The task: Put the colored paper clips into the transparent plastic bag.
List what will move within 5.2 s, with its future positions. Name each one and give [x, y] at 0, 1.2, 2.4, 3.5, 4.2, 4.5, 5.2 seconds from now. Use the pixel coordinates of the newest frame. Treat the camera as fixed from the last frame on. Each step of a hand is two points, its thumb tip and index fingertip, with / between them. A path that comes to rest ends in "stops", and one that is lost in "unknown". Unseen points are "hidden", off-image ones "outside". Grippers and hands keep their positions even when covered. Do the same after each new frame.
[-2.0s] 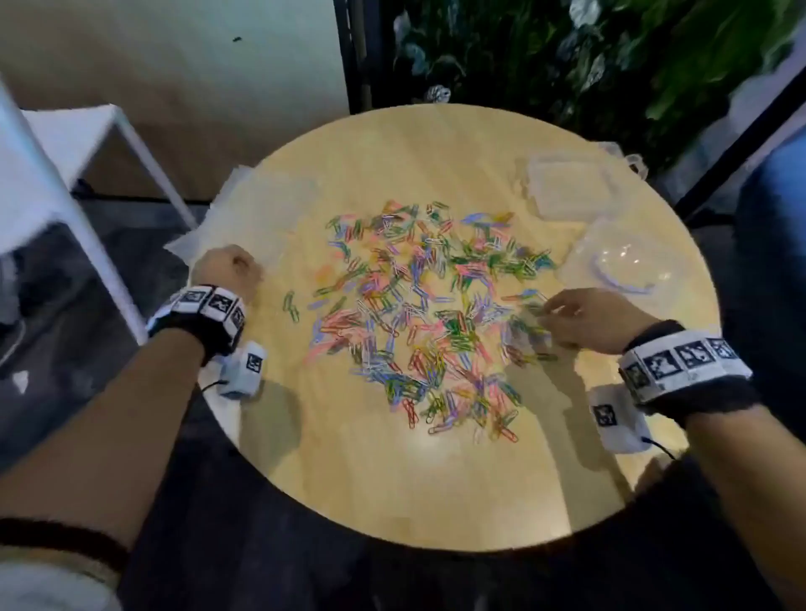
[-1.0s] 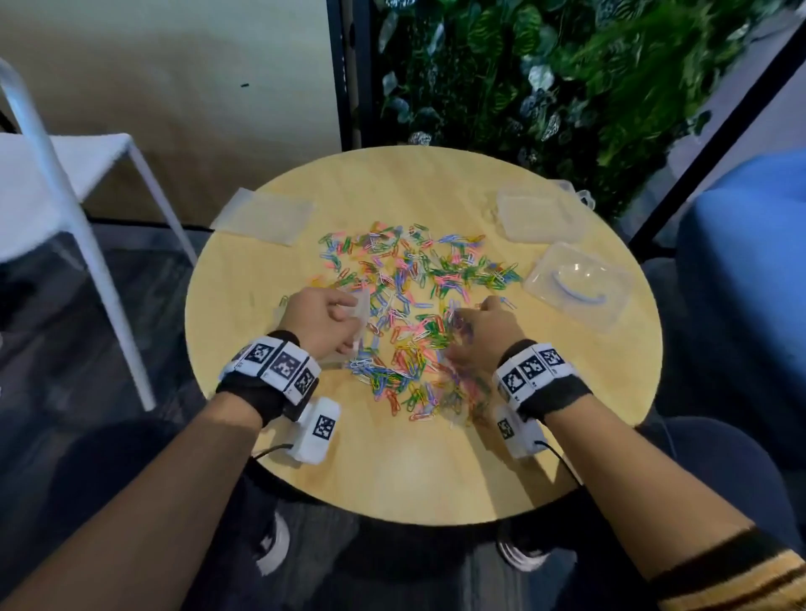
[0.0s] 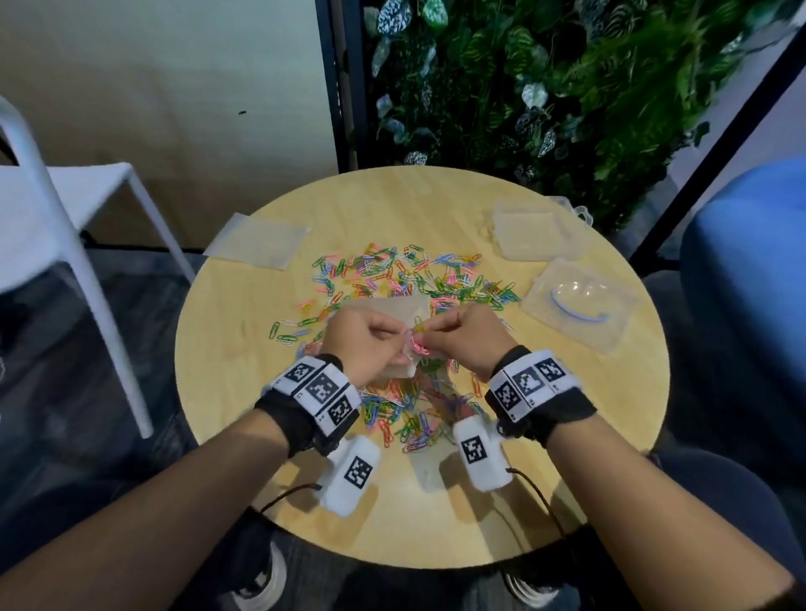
transparent plastic bag: [393, 325] [376, 322] [404, 338] [396, 371] [364, 366] [375, 368] [368, 379]
pinch of colored paper clips: hidden hidden hidden hidden hidden [457, 368] [390, 333]
left hand: [405, 339]/[408, 336] [369, 322]/[372, 309] [398, 345]/[406, 331] [397, 348]/[411, 326] [360, 345]/[369, 339] [373, 348]/[382, 344] [375, 340]/[383, 339]
right hand: [416, 339]/[418, 339] [469, 435]/[481, 368] [434, 315]/[427, 311] [424, 356]/[417, 357] [420, 381]/[421, 340] [471, 373]/[465, 373] [393, 336]/[394, 335]

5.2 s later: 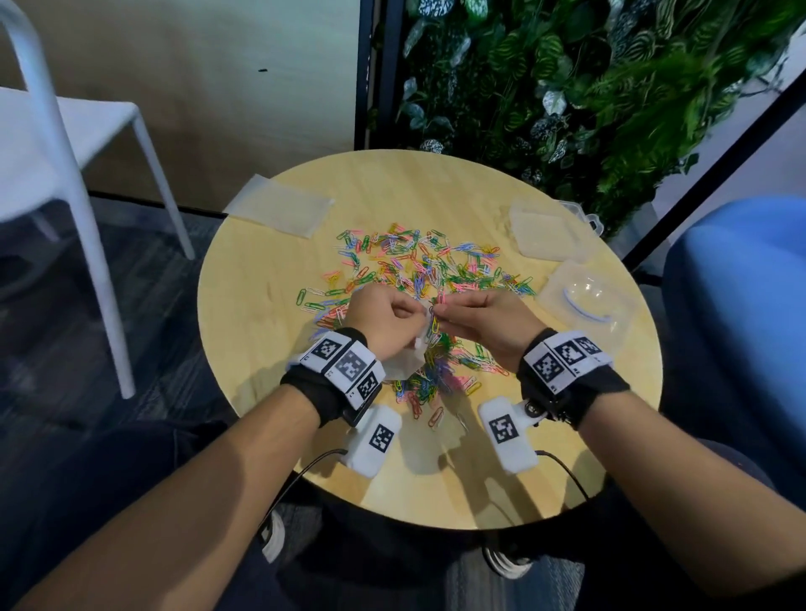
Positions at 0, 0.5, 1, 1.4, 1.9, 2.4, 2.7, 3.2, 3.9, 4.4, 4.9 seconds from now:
transparent plastic bag: [408, 352] [421, 351] [414, 349] [410, 341] [385, 338] [403, 346] [402, 350] [415, 355] [410, 355] [410, 332] [407, 335]
pinch of colored paper clips: [436, 309] [448, 327] hidden hidden hidden hidden hidden hidden hidden hidden hidden
pinch of colored paper clips: hidden hidden hidden hidden [428, 368] [473, 305] [435, 315] hidden hidden hidden hidden
left hand: [419, 314]/[425, 314] [430, 315]/[434, 319] [415, 317]/[420, 317] [414, 322]/[413, 319] [379, 316]/[380, 313] [403, 329]/[412, 314] [405, 323]/[412, 303] [422, 327]/[432, 310] [420, 324]/[429, 310] [404, 316]/[413, 300] [399, 322]/[411, 306]
right hand: [440, 312]/[439, 311] [455, 319]/[455, 319] [456, 336]/[431, 341] [424, 440]/[450, 364] [434, 371]/[432, 360] [482, 306]/[474, 300] [444, 313]/[436, 309] [439, 331]/[436, 332] [438, 344]/[427, 340] [480, 342]/[501, 328] [463, 349]/[450, 347]

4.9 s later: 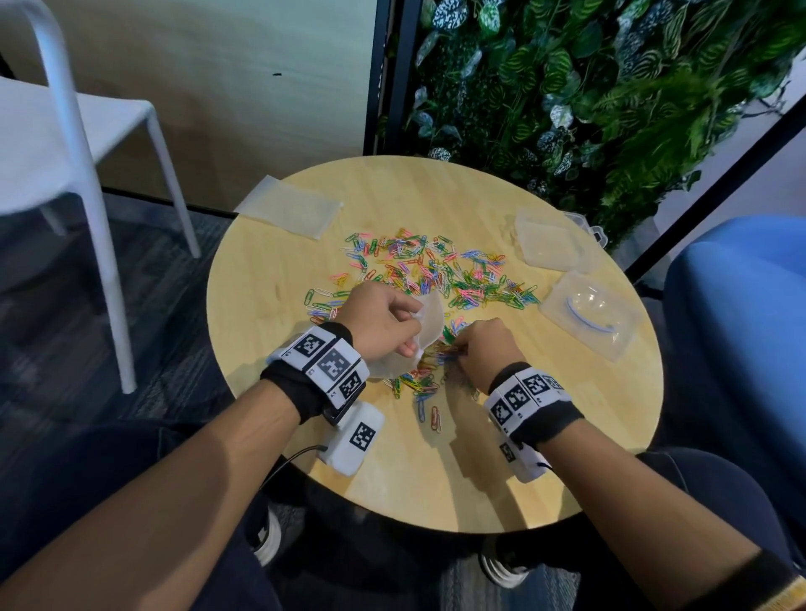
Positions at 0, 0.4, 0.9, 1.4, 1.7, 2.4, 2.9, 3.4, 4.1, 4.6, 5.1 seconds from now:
transparent plastic bag: [414, 338] [419, 339] [407, 354] [413, 361] [413, 361] [410, 335] [408, 335] [412, 335] [407, 358] [402, 356] [409, 340]
pinch of colored paper clips: [451, 348] [480, 310] [438, 315] [436, 335] [436, 336] hidden hidden hidden hidden hidden hidden
pinch of colored paper clips: hidden hidden hidden hidden hidden hidden [440, 337] [468, 302] hidden hidden hidden
left hand: [407, 325]/[419, 310] [411, 328]/[420, 313] [414, 324]/[421, 311] [423, 329]/[434, 318] [424, 329]/[434, 318] [406, 311]/[412, 304] [401, 316]/[410, 308] [404, 318]/[414, 309] [419, 324]/[427, 318] [413, 322]/[423, 313] [404, 317]/[414, 309]
right hand: [469, 354]/[455, 352] [489, 312]/[485, 310] [448, 325]/[445, 320] [441, 338]/[437, 332] [446, 337]/[439, 332] [485, 387]/[510, 356] [442, 347]/[435, 334] [470, 306]/[469, 302] [431, 337]/[434, 349] [436, 334]/[423, 335] [431, 365]/[463, 331]

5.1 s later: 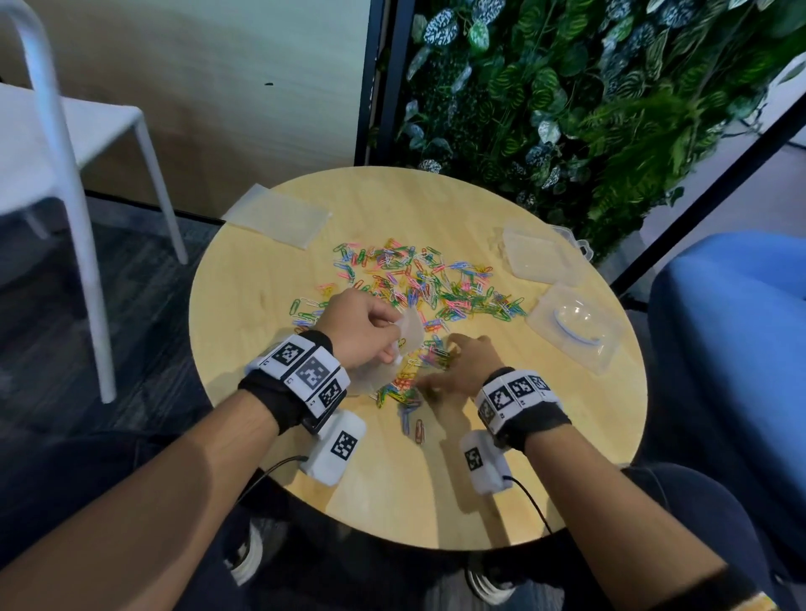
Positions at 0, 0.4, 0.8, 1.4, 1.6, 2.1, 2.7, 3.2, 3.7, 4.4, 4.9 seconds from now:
transparent plastic bag: [394, 352] [395, 352] [399, 356] [390, 369] [397, 356] [396, 351] [399, 353] [388, 369] [395, 354] stops
pinch of colored paper clips: hidden [430, 368] [461, 334] hidden hidden hidden hidden hidden hidden hidden hidden
pinch of colored paper clips: hidden hidden hidden hidden hidden hidden [439, 378] [407, 328] hidden hidden hidden
right hand: [417, 377]/[450, 343] [437, 361]/[427, 361] [464, 337]/[464, 334] [428, 350]/[411, 348] [453, 330]/[435, 326] [393, 408]/[425, 360] [455, 375]/[450, 379] [418, 329]/[416, 324] [441, 330]/[432, 324] [418, 423]/[399, 400] [455, 344]/[456, 339]

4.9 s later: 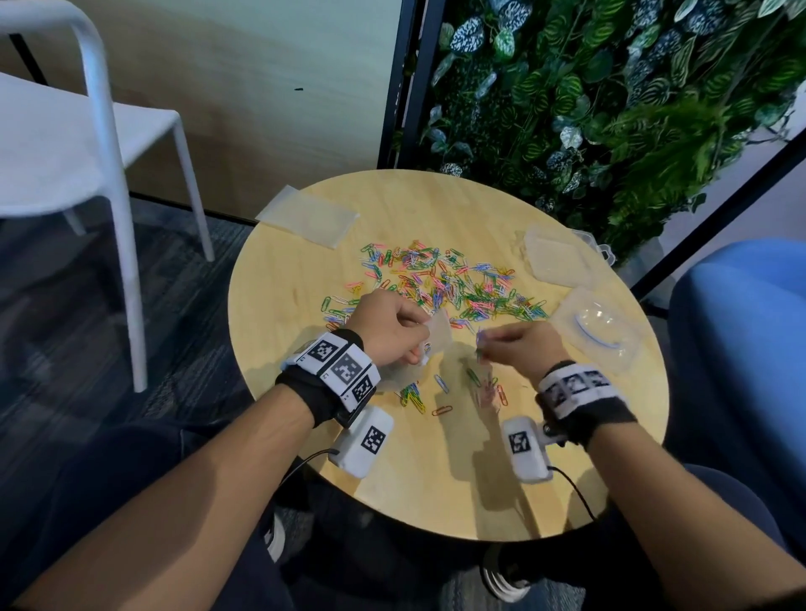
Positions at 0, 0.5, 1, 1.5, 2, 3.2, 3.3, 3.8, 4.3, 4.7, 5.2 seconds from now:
transparent plastic bag: [423, 349] [409, 360] [374, 319] [288, 286] [363, 321] [375, 341] [355, 327] [279, 282] [319, 291] [359, 306] [372, 337]
pinch of colored paper clips: [481, 341] [431, 325] hidden hidden hidden hidden hidden hidden hidden hidden hidden
pinch of colored paper clips: hidden hidden hidden [398, 368] [443, 344] hidden hidden hidden hidden hidden hidden
pinch of colored paper clips: hidden hidden hidden hidden hidden hidden hidden hidden hidden [436, 326] [399, 296]
left hand: [416, 331]/[429, 323] [422, 323]/[428, 322] [367, 288]/[377, 286] [277, 244]/[286, 240] [357, 313]/[364, 310] [383, 307]/[390, 303] [358, 291]/[368, 285] [272, 245]/[283, 240] [316, 253]/[328, 249] [358, 284]/[368, 284] [383, 304]/[392, 304]
right hand: [482, 343]/[483, 338] [435, 331]/[423, 342] [447, 410]/[487, 386] [395, 378]/[405, 359] [448, 338]/[444, 339] [400, 318]/[386, 326] [402, 298]/[386, 300] [303, 350]/[316, 320] [378, 373]/[365, 367] [438, 325]/[437, 324] [399, 298]/[394, 296]

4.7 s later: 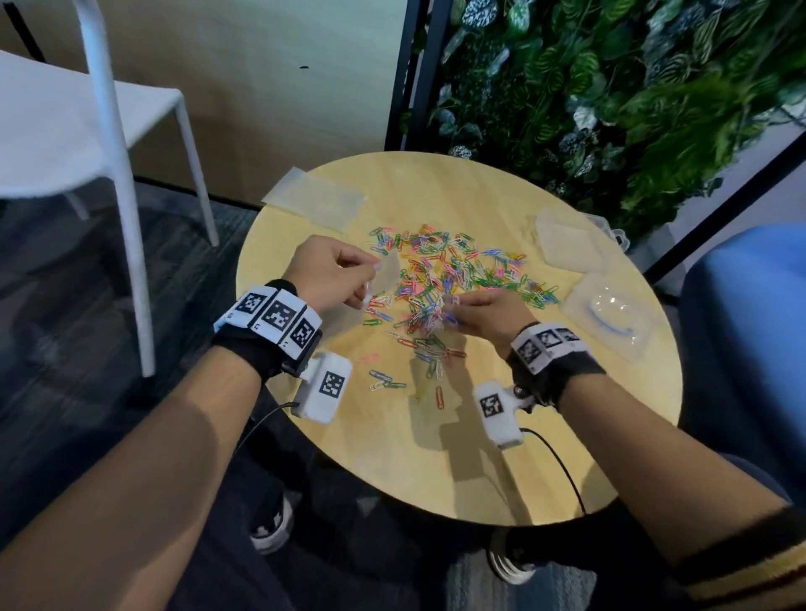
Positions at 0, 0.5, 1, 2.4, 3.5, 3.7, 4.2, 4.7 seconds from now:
transparent plastic bag: [370, 290] [383, 322] [388, 330] [360, 293] [386, 322] [386, 331] [396, 310] [389, 306]
pinch of colored paper clips: [448, 311] [411, 280] [417, 300] hidden hidden hidden hidden hidden
left hand: [370, 267]/[380, 267] [395, 288]/[404, 288] [409, 293]/[415, 291] [355, 258]/[366, 255] [392, 288]/[403, 290] [400, 291]/[407, 291] [392, 290]/[403, 288] [384, 285]/[400, 282]
right hand: [450, 310]/[449, 309] [411, 282]/[405, 279] [416, 316]/[422, 322] [425, 374]/[412, 338] [420, 292]/[417, 289] [419, 305]/[408, 301] [447, 396]/[500, 355] [432, 327]/[461, 302]

